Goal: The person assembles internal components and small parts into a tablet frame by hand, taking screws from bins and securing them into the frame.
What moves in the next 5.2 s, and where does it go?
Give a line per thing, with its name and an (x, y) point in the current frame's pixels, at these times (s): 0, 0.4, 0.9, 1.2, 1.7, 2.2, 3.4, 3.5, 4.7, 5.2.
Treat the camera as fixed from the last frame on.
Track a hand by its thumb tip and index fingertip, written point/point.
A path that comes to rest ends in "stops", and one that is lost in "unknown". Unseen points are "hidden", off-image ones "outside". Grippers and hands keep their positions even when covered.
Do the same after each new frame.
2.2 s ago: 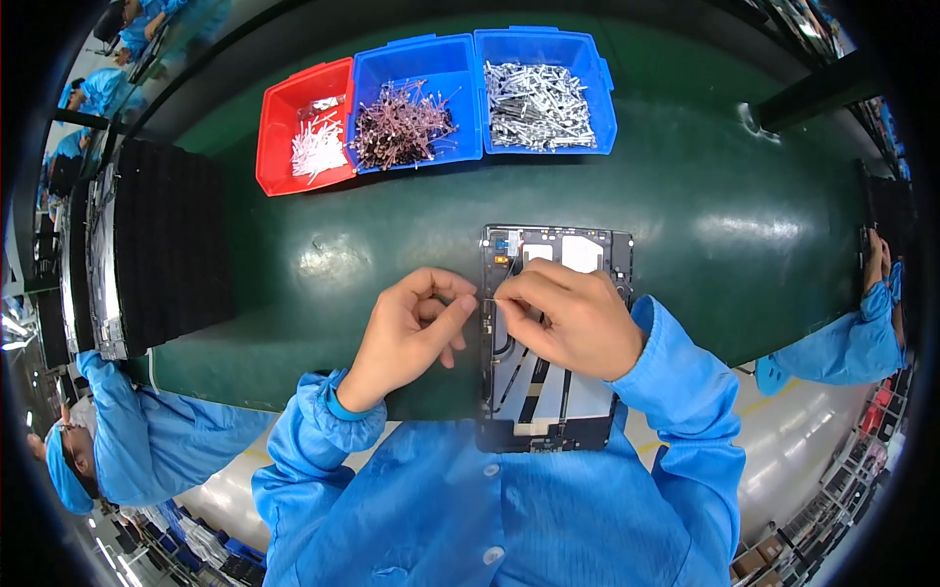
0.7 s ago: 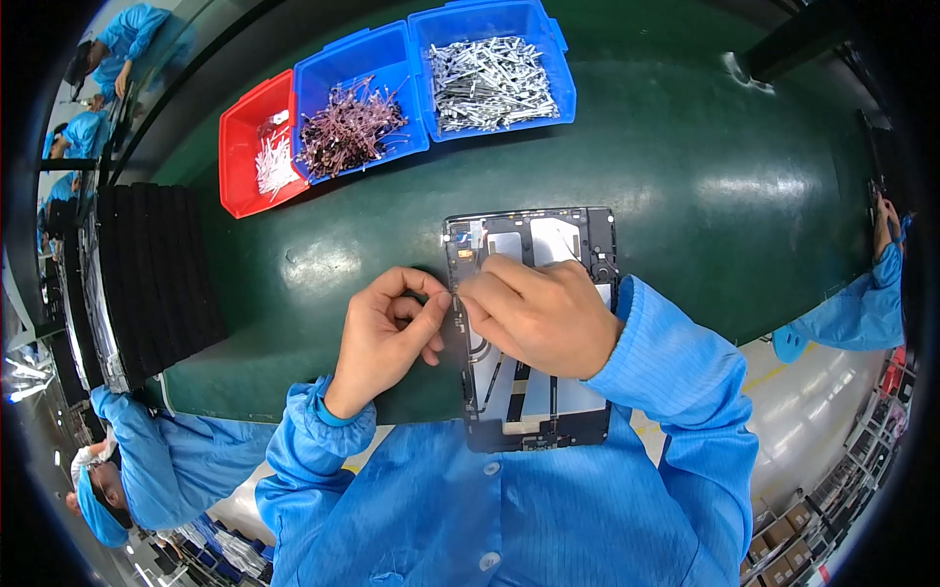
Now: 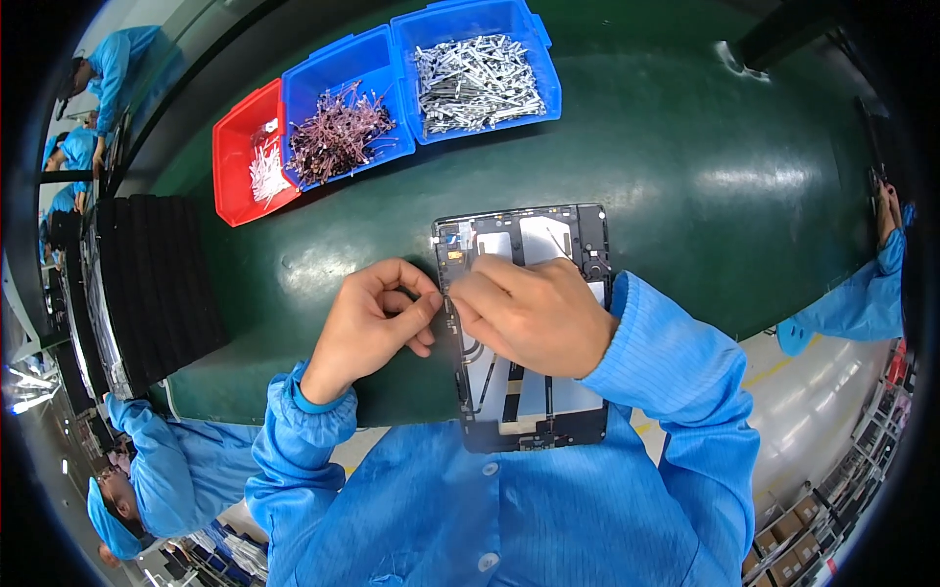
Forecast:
white plastic button strip: hidden hidden hidden hidden hidden hidden (444, 255) (442, 257) (544, 263) (552, 298)
left hand: (437, 299)/(432, 299) (439, 300)/(431, 297) (440, 301)/(433, 291) (456, 301)/(446, 287) (465, 292)/(441, 290) (450, 262)/(433, 274) (442, 275)/(445, 273) (435, 270)/(439, 267) (347, 276)/(344, 241) (452, 348)/(454, 299)
right hand: (469, 310)/(471, 298) (472, 309)/(473, 299) (486, 303)/(493, 301) (485, 296)/(493, 291) (601, 240)/(614, 215) (514, 145)/(510, 121) (455, 269)/(456, 263) (457, 271)/(457, 265) (553, 268)/(555, 262) (551, 302)/(563, 302)

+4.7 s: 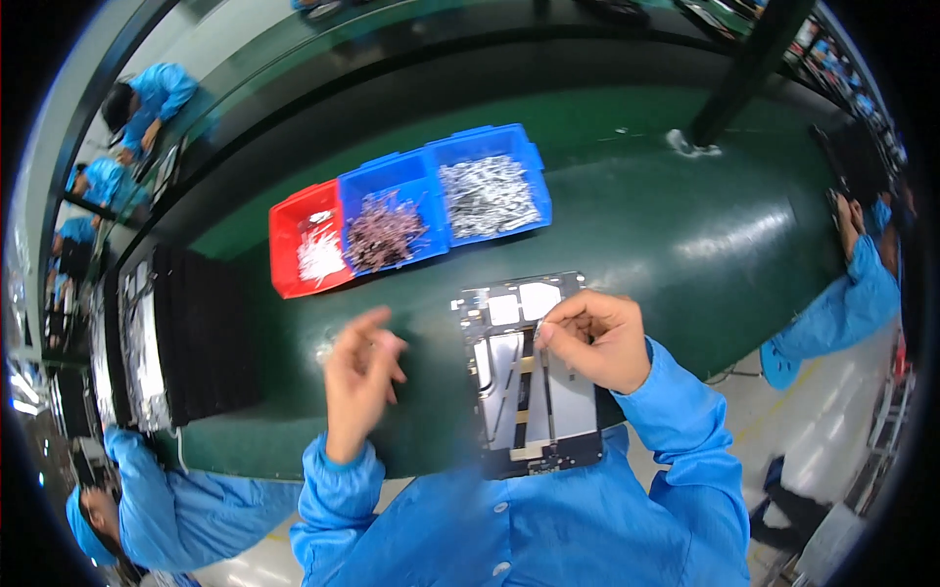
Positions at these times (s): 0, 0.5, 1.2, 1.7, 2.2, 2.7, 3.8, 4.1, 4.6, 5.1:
black tablet frame: (529, 376) (520, 384) (471, 309) (486, 332) (481, 331) (482, 320) (496, 332) (500, 333) stops
white plastic button strip: (539, 332) (547, 359) (611, 380) (539, 444) (531, 439) (532, 439) (542, 437) (543, 431) (553, 432) (555, 434)
left hand: (387, 346)/(382, 319) (471, 401)/(470, 367) (497, 371)/(489, 363) (510, 378)/(507, 359) (512, 381)/(507, 362) (502, 371)/(493, 342) (512, 377)/(484, 324) (514, 373)/(484, 325) (519, 372)/(486, 325) (521, 378)/(486, 327)
right hand: (546, 334)/(547, 331) (546, 362)/(555, 361) (614, 374)/(620, 359) (548, 440)/(557, 433) (540, 440)/(546, 431) (540, 440)/(544, 435) (545, 435)/(568, 434) (548, 429)/(561, 428) (556, 412)/(561, 405) (557, 435)/(559, 387)

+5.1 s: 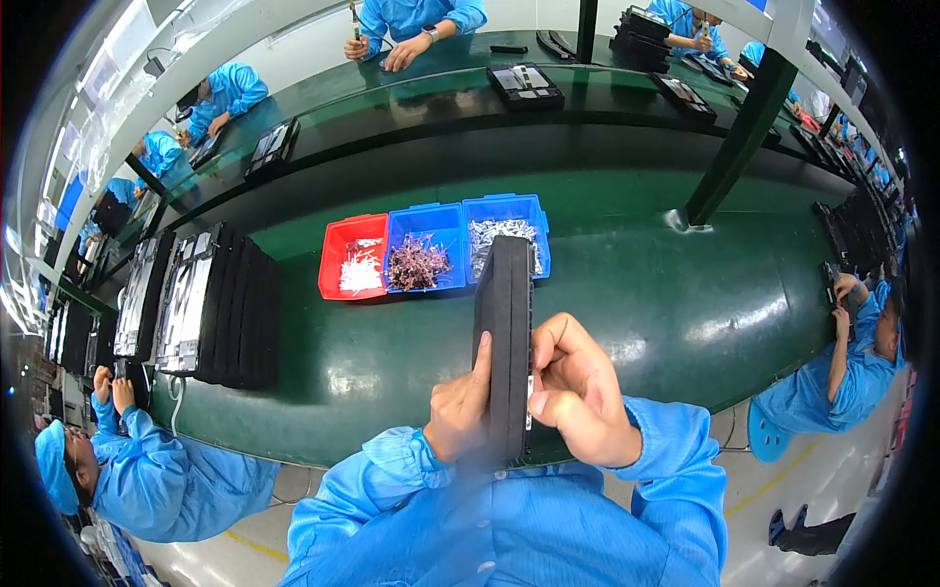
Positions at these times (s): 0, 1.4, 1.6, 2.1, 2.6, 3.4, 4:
right hand: (530, 402)/(535, 366) (536, 421)/(539, 364) (537, 402)/(538, 357) (535, 420)/(539, 360) (539, 401)/(539, 353) (534, 431)/(539, 363) (537, 415)/(537, 360)

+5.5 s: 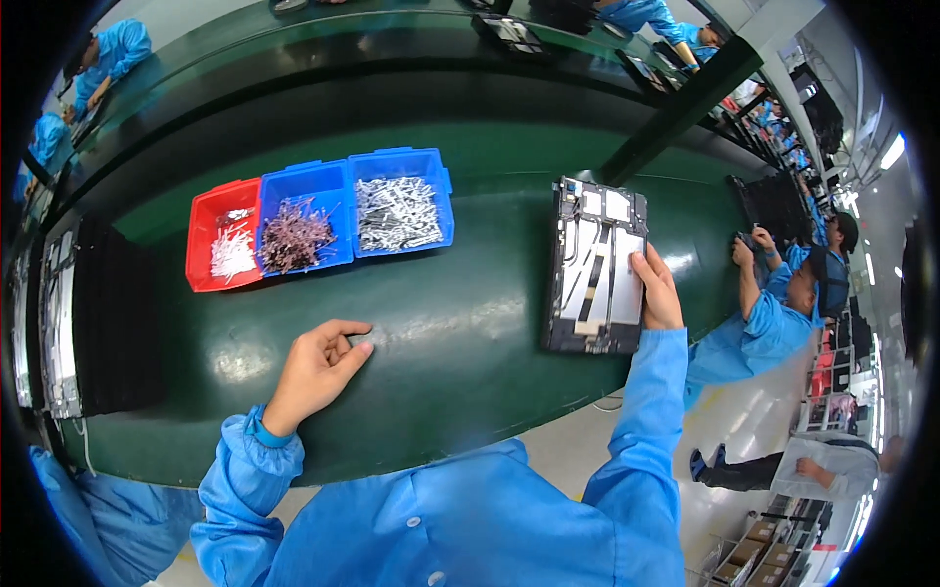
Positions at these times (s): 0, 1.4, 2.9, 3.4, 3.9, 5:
black tablet frame: (598, 267) (625, 259) stops
thin flex cable: hidden hidden hidden (290, 270) (359, 323) (372, 335)
left hand: (370, 350)/(367, 332) (367, 351)/(368, 340) (288, 279)/(284, 267) (277, 276)/(272, 268) (335, 327)/(338, 315) (348, 333)/(354, 325)
right hand: (633, 256)/(625, 238) (608, 277)/(656, 230) (505, 200)/(505, 221) (505, 202)/(504, 223) (447, 270)/(451, 263) (393, 353)/(395, 328)

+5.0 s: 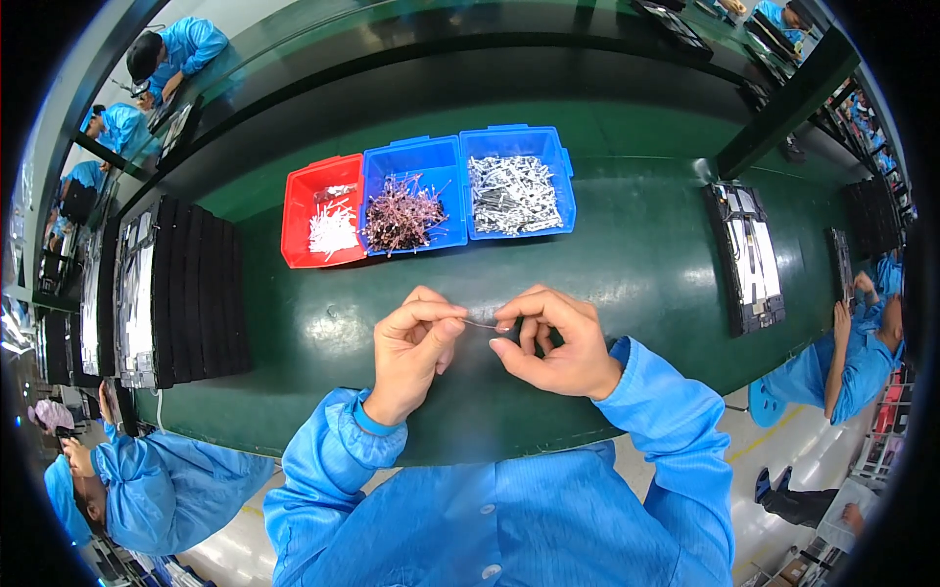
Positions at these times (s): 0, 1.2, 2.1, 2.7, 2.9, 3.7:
thin flex cable: (480, 324) (491, 336) (487, 335) (489, 329) (493, 325) (485, 302)
left hand: (455, 320)/(462, 312) (482, 346)/(486, 326) (476, 342)/(482, 328) (473, 333)/(475, 322) (468, 326)/(471, 316) (463, 304)/(461, 302)
right hand: (501, 343)/(506, 318) (497, 341)/(499, 335) (497, 338)/(500, 332) (508, 334)/(513, 331) (517, 330)/(524, 328) (640, 161)/(639, 173)

